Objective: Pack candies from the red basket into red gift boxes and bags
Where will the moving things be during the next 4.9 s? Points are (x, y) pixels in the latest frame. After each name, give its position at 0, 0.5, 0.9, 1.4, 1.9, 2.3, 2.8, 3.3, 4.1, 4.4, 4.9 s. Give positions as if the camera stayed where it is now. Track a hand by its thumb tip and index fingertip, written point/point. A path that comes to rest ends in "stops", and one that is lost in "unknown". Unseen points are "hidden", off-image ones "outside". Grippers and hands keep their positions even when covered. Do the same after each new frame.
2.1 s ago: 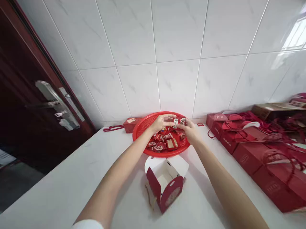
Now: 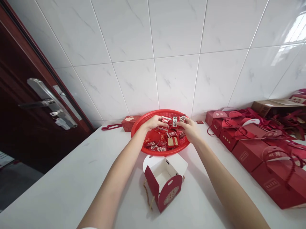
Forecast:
left hand: (170, 127)/(167, 124) (171, 124)/(170, 118) (160, 134)/(160, 132) (158, 152)/(160, 145) (153, 154)/(155, 147) (158, 147)/(160, 143) (163, 133)/(166, 135) (167, 121)/(167, 121) (163, 137)/(173, 133) (163, 139)/(167, 136) (174, 121)/(172, 121)

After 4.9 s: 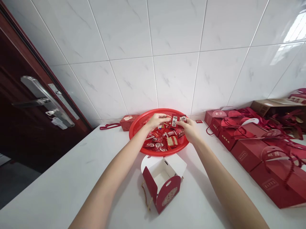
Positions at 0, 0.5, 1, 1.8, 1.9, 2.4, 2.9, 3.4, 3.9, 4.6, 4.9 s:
red gift box with rope handles: (163, 183) (163, 183) (163, 183) (163, 183) (163, 183) (163, 183) (156, 188) (155, 189) (154, 191) (152, 195) (150, 194)
handful of wrapped candies: (178, 120) (177, 120) (178, 120) (180, 118) (181, 117) (185, 116) (171, 130) (148, 175) (143, 201) stops
left hand: (173, 120)/(170, 120) (173, 118)/(171, 117) (173, 116)/(170, 117) (164, 133)/(164, 132) (163, 136)/(163, 134) (164, 129)/(163, 130) (152, 166)/(160, 156) (137, 179)/(148, 168) (134, 189)/(147, 173) (135, 195)/(149, 175) (136, 194)/(145, 180)
right hand: (175, 122)/(176, 120) (175, 120)/(176, 119) (176, 120)/(178, 119) (177, 117)/(180, 118) (177, 118)/(180, 117) (177, 116)/(181, 117) (166, 128)/(166, 125) (155, 165)/(153, 172) (154, 165)/(151, 173) (153, 168)/(153, 171) (162, 169)/(162, 168)

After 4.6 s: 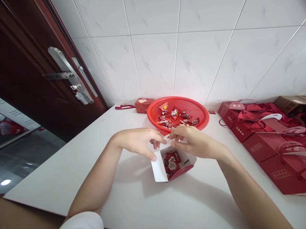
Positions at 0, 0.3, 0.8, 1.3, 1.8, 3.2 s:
red gift box with rope handles: (173, 162) (173, 161) (173, 163) (177, 168) (180, 168) (197, 169)
left hand: (157, 161)/(167, 148) (159, 160)/(164, 152) (165, 157)/(164, 153) (171, 161)/(173, 155) (179, 166)/(182, 158) (201, 135)/(204, 127)
right hand: (173, 142)/(173, 145) (183, 144)/(182, 143) (185, 166)/(180, 158) (187, 166)/(183, 163) (192, 147)/(184, 147) (204, 141)/(205, 139)

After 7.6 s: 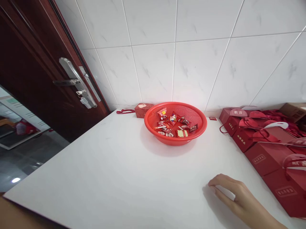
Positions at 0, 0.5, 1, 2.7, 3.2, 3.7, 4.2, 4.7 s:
red gift bag with oval window: hidden hidden (85, 145) hidden (175, 165) (172, 159) (171, 158) (170, 155)
right hand: (213, 186)/(209, 191) (212, 188)/(208, 192) (208, 190)/(206, 194) (84, 188)/(111, 169) (178, 175)/(183, 153) (184, 137)/(193, 148) (187, 129)/(193, 141) (187, 112)/(189, 118)

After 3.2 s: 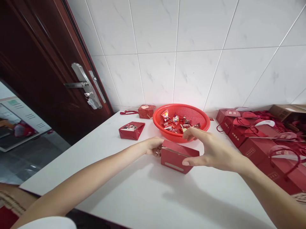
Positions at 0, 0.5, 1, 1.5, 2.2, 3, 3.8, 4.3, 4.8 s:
red gift bag with oval window: (178, 157) (175, 150) (175, 151) (173, 149) stops
handful of red and white wrapped candies: hidden hidden hidden hidden (188, 116) (185, 111) (196, 110) stops
left hand: (171, 148)/(166, 147) (170, 123)/(165, 126) (172, 133)/(171, 135) (172, 128)/(174, 126) unknown
right hand: (182, 159)/(185, 143) (186, 130)/(194, 140) (188, 124)/(193, 136) (187, 112)/(189, 118) (189, 112)/(190, 116) (188, 113)/(188, 112) (194, 113)/(197, 108) (194, 110)/(195, 111) (195, 108)/(195, 110)

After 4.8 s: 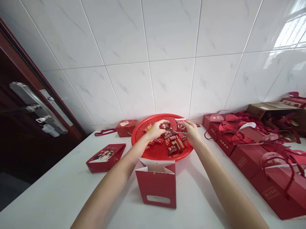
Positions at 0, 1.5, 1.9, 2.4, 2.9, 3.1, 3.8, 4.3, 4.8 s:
left hand: (164, 132)/(171, 124) (172, 129)/(173, 118) (173, 128)/(172, 119) (173, 127)/(169, 122) (173, 129)/(175, 131) (176, 157)/(184, 155) (163, 131)/(164, 129) (165, 129)/(167, 129) (170, 139)/(174, 136)
right hand: (178, 122)/(179, 123) (173, 128)/(176, 123) (174, 127)/(176, 124) (174, 127)/(177, 123) (180, 121)/(183, 121) (181, 121)/(185, 121) (180, 122)/(184, 121) (180, 122)/(183, 122) (178, 125)/(181, 123)

